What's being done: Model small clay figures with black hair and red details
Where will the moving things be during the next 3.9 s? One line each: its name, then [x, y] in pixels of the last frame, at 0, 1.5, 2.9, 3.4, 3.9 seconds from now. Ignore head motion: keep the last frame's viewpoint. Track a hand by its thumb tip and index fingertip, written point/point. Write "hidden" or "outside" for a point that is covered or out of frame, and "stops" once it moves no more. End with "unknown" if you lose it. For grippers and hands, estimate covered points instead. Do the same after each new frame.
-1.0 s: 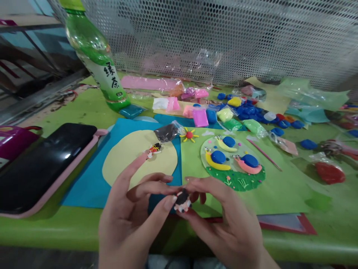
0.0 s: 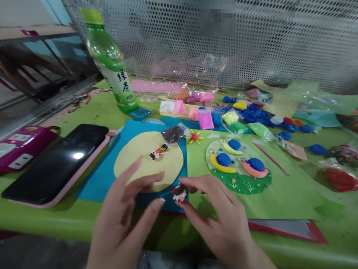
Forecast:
small clay head with black hair: [180, 194] [178, 185] stops
red clay in a clear bag: [340, 179] [340, 179] [340, 179] [340, 179] [346, 142]
left hand: [161, 200]/[148, 165] [179, 186]/[174, 172] unknown
right hand: [183, 195]/[181, 184] [224, 172]/[219, 164] [289, 137]/[288, 136] [332, 151]/[332, 148] [314, 137]/[316, 130]

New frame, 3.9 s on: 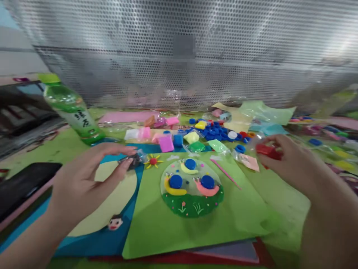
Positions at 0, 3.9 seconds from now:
red clay in a clear bag: [268, 152] [267, 187]
right hand: [250, 150]/[251, 143] [153, 231]/[167, 164]

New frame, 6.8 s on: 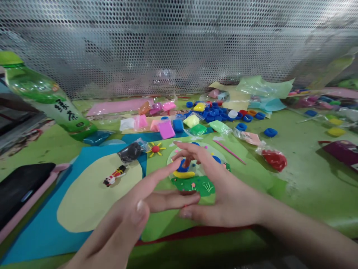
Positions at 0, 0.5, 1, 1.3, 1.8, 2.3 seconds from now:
thin red clay strip: [185, 205] [183, 203] [181, 201] [180, 200] [175, 196] [175, 182]
right hand: [175, 215]/[174, 146] [175, 225]/[170, 149] [179, 212]/[173, 140] [189, 203]/[179, 156] [181, 192]/[176, 195] [181, 186]/[178, 195]

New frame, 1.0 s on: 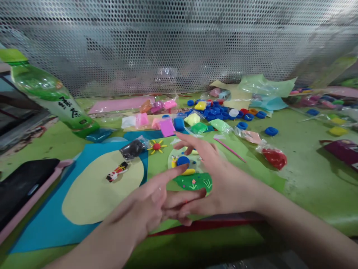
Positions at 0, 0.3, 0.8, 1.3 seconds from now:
thin red clay strip: [181, 196] [180, 195] [175, 191] [176, 177]
left hand: [170, 181]/[187, 171] [156, 167]/[184, 173] [143, 161]/[175, 159] [124, 209]/[117, 177]
right hand: [179, 207]/[174, 137] [189, 199]/[180, 153] [181, 188]/[176, 191] [182, 181]/[178, 190]

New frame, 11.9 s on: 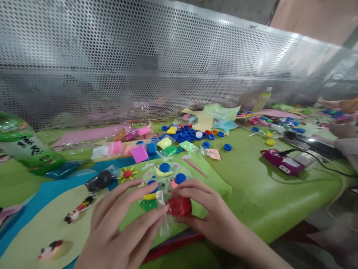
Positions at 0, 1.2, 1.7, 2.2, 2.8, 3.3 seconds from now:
red clay in a clear bag: [178, 206] [171, 215] [171, 217] [184, 206] [220, 183] [220, 183]
right hand: [176, 216]/[172, 195] [171, 221]/[162, 205] [169, 229]/[164, 206] [186, 210]/[179, 199] [214, 187]/[218, 169] [149, 223]/[139, 218]

